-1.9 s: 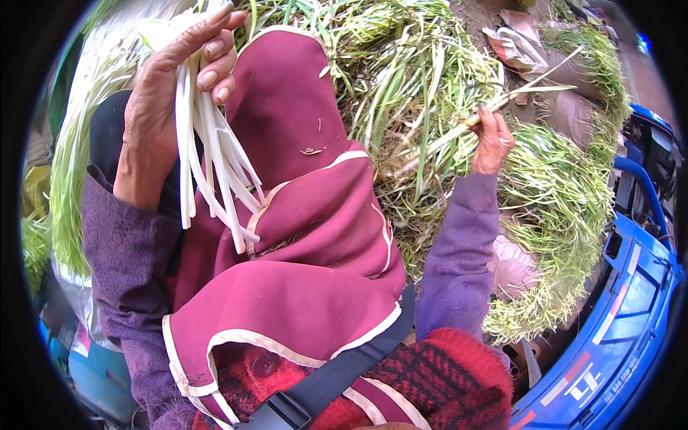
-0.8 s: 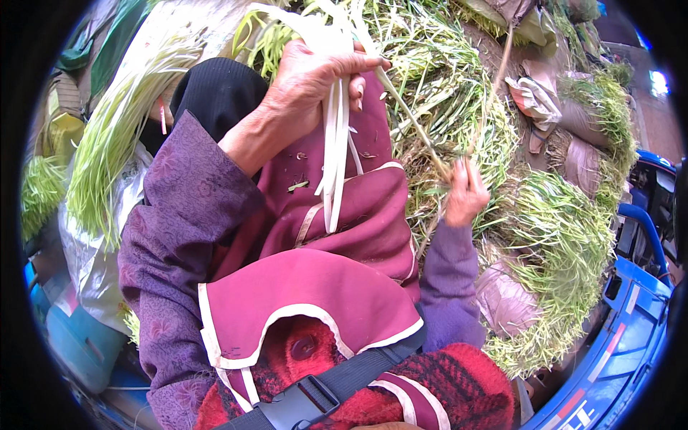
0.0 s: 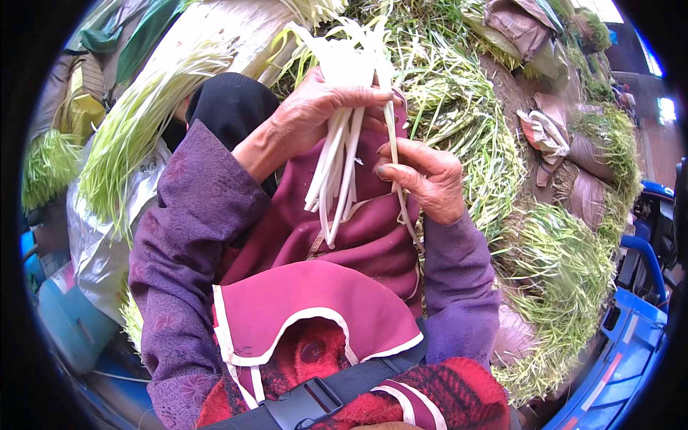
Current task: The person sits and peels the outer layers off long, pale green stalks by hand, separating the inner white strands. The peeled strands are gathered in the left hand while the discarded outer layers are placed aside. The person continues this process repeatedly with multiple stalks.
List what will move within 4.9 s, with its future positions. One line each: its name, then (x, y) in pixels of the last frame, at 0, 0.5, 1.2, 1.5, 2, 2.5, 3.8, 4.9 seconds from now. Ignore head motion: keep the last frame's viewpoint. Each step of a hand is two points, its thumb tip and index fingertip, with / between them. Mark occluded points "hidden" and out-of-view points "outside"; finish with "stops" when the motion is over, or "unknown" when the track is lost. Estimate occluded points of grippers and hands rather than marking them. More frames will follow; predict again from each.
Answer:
bunch of peeled white strands: (346, 107) (360, 107) (308, 96) (319, 99) (308, 94) (318, 96) (317, 120) (317, 115)
pale green stalk: (391, 134) (396, 127) (392, 138) (378, 153) (372, 136) (370, 133) (336, 169) hidden
left hand: (385, 93)/(388, 85) (403, 104)/(394, 87) (344, 66)/(349, 54) (361, 81)/(367, 64) (348, 83)/(354, 66) (362, 90)/(359, 76) (355, 97)/(367, 99) (346, 60)/(365, 73)
right hand: (384, 167)/(380, 146) (390, 80)/(393, 76) (455, 241)/(457, 235) (409, 181)/(401, 138) (429, 247)/(432, 244) (436, 256)/(442, 244) (417, 85)/(415, 86) (463, 167)/(460, 168)

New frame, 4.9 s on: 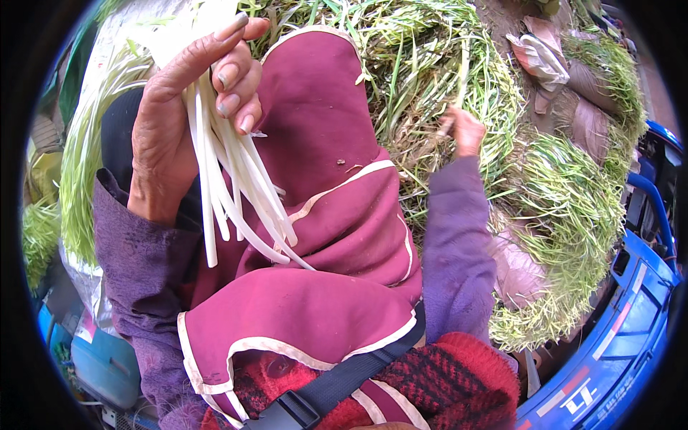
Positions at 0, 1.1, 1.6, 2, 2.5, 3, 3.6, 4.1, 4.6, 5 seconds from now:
bunch of peeled white strands: (212, 118) (275, 113) (264, 102) (233, 89) (269, 95) (250, 100) (281, 110) (286, 118) (291, 114) (297, 121)
pale green stalk: (459, 102) (351, 166) (359, 147) (371, 120) (364, 110) (407, 70) (365, 91) (365, 120) (358, 105) (347, 121)
left hand: (224, 27)/(271, 28) (332, 84)/(335, 67) (312, 68)/(312, 52) (263, 28)/(267, 24) (318, 61)/(321, 36) (286, 58)/(290, 42) (333, 62)/(326, 49) (338, 66)/(332, 62) (347, 90)/(342, 75) (347, 102)/(346, 86)
right hand: (453, 106)/(449, 107) (364, 237)/(372, 207) (373, 103)/(365, 96) (484, 194)/(474, 193) (381, 126)/(411, 84) (421, 75)/(406, 72) (429, 109)/(452, 77) (443, 165)/(453, 148) (366, 108)/(368, 104) (459, 73)/(465, 79)

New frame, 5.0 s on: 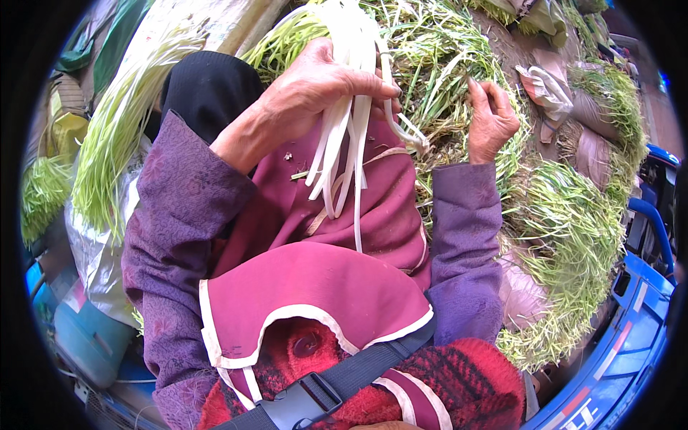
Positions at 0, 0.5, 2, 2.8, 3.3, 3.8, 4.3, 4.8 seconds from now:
bunch of peeled white strands: (349, 97) (327, 77) (268, 75) (302, 90) (332, 86) stops
pale green stalk: (388, 102) (393, 84) hidden hidden hidden hidden hidden hidden
pale green stalk: hidden hidden hidden (486, 135) (395, 124) (384, 107) (400, 101) (383, 101)
left hand: (390, 86)/(389, 77) (356, 32)/(369, 19) outside (341, 33)/(352, 31) (380, 67)/(373, 59) (380, 59)/(373, 49) (383, 53)/(380, 41) (369, 63)/(375, 50)
right hand: (471, 87)/(475, 92) (411, 147)/(408, 109) (471, 85)/(472, 91) (478, 135)/(480, 131) (397, 157)/(396, 136) (407, 97)/(406, 91) (450, 152)/(459, 160) (391, 71)/(384, 66)

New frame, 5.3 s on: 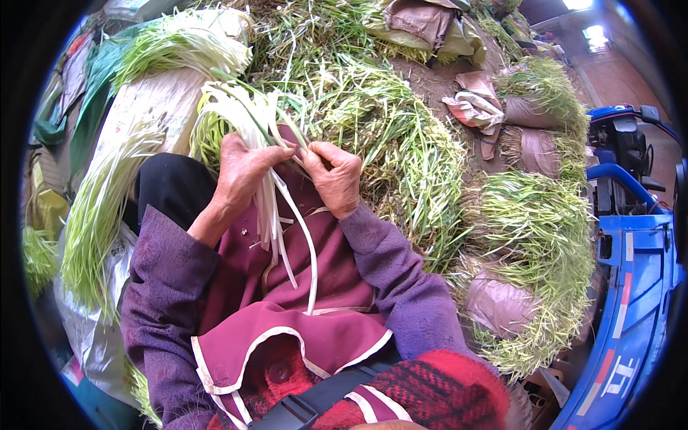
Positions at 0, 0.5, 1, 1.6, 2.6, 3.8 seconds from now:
bunch of peeled white strands: (261, 167) (264, 165) (248, 167) (229, 160) (224, 175) (221, 181)
pale green stalk: (303, 150) (318, 173) (453, 130) (281, 156) hidden hidden
left hand: (286, 148)/(287, 142) (293, 147)/(292, 133) (276, 146)/(273, 130) (243, 116)/(243, 108) (221, 118)/(238, 114) (232, 121)/(249, 119)
right hand: (310, 156)/(311, 153) (337, 168)/(335, 157) (454, 122)/(446, 121) (303, 208)/(299, 188) (391, 178)/(385, 175) (404, 195)/(397, 199)

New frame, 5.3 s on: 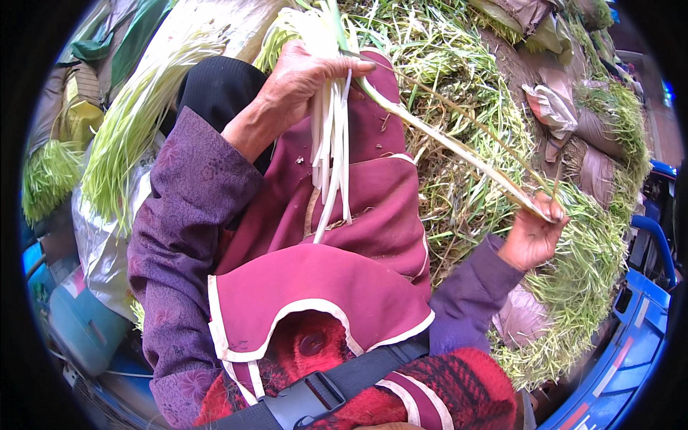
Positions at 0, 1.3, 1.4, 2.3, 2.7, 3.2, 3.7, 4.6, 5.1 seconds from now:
bunch of peeled white strands: (329, 97) (331, 99) (337, 102) (358, 109) (350, 99) (313, 86) (284, 85) (249, 83) (276, 80)
pale green stalk: hidden (457, 112) (447, 117) (390, 135) (383, 128) (356, 119) (354, 122) (245, 115) (282, 119)
left hand: (370, 68)/(358, 64) (366, 72)/(362, 71) (373, 76)/(368, 75) (398, 94)/(398, 75) (391, 85)/(387, 77) (349, 52)/(354, 48) (299, 30)/(319, 29) (258, 23)/(301, 12) (306, 48)/(315, 54)
right hand: (563, 219)/(556, 215) (445, 112)/(444, 113) (439, 119)/(438, 117) (385, 62)/(403, 44) (477, 55)/(462, 41) (466, 169)/(485, 147) (432, 217)/(428, 211) (421, 13)/outside (429, 21)/(433, 8)

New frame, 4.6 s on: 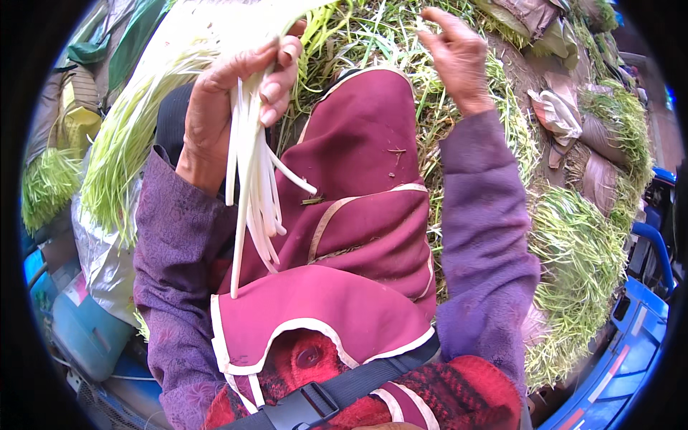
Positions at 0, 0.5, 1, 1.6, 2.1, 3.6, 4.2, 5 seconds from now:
bunch of peeled white strands: (251, 113) (279, 104) (274, 108) (272, 127) (275, 123) (293, 124) (345, 128) (386, 148)
pale green stalk: (247, 150) (287, 148) (276, 155) hidden hidden hidden hidden hidden
pale green stalk: hidden hidden hidden hidden hidden (565, 169) (481, 162) (420, 173)
left hand: (257, 44)/(306, 28) (312, 69)/(322, 74) (305, 67)/(323, 54) (304, 58)/(330, 56) (298, 62)/(322, 59) (323, 70)/(340, 68) (393, 98)/(393, 92) (439, 139)/(426, 130)
right hand: (436, 26)/(441, 6) (444, 35)/(449, 21) (446, 152)/(455, 138) (521, 125)/(535, 111) (427, 156)/(430, 154) (549, 174)/(544, 169) (477, 181)/(478, 170) (412, 209)/(424, 196)

